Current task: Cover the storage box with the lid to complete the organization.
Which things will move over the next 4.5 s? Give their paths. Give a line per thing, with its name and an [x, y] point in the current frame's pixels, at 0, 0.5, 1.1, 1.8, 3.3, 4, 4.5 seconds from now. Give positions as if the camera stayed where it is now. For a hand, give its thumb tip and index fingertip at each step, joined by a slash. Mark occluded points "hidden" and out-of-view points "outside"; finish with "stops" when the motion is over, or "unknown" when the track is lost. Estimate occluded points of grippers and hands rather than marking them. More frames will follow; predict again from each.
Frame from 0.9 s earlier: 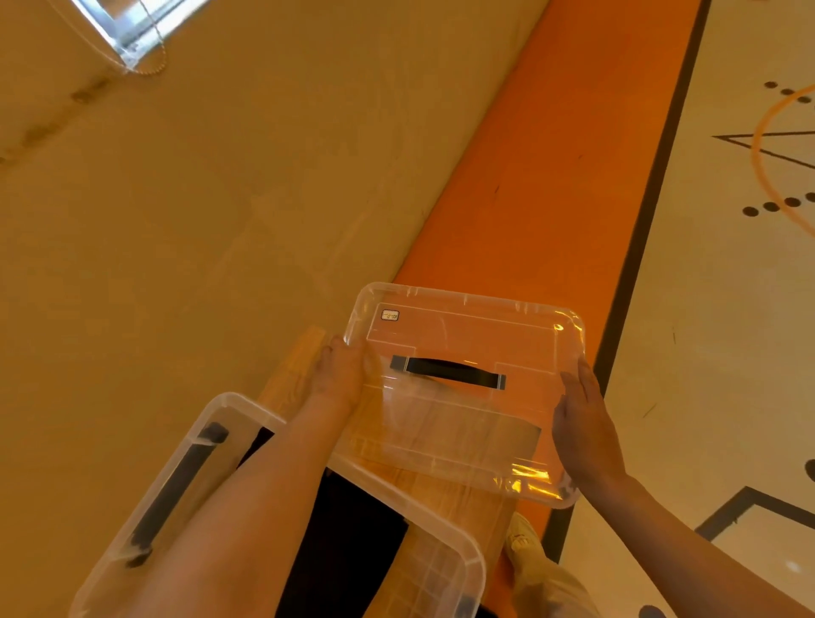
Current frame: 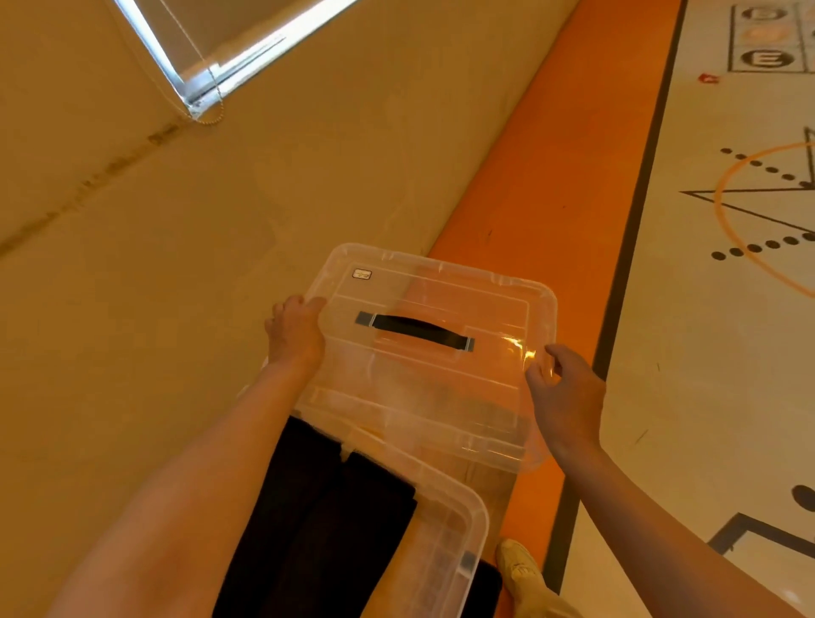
clear plastic lid with black handle: [418, 349] [339, 469] [304, 532] [282, 571] outside outside outside
left hand: [296, 324]/[317, 296] [230, 420]/[243, 381] [192, 460]/[217, 424] [172, 508]/[198, 457] outside outside outside
right hand: [532, 356]/[542, 340] [456, 517]/[477, 485] outside/[446, 580] outside/[432, 612] [238, 599]/[223, 532] outside [203, 583]/[264, 514]

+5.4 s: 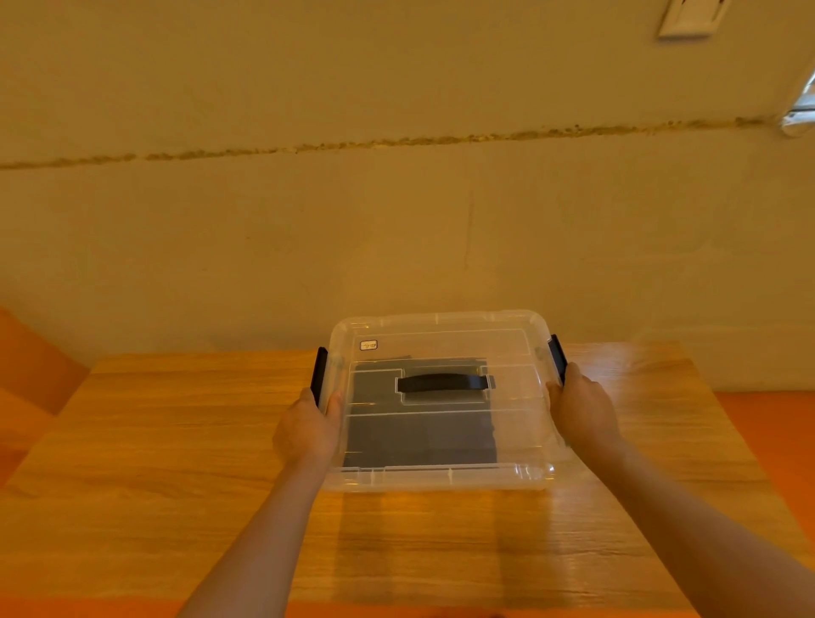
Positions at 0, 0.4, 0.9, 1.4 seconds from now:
left hand: [335, 390]/[315, 398] [335, 391]/[317, 392] [431, 408]/[412, 366] [428, 394]/[414, 358]
right hand: [554, 380]/[565, 381] [553, 390]/[566, 371] [498, 409]/[493, 376] [488, 391]/[483, 368]

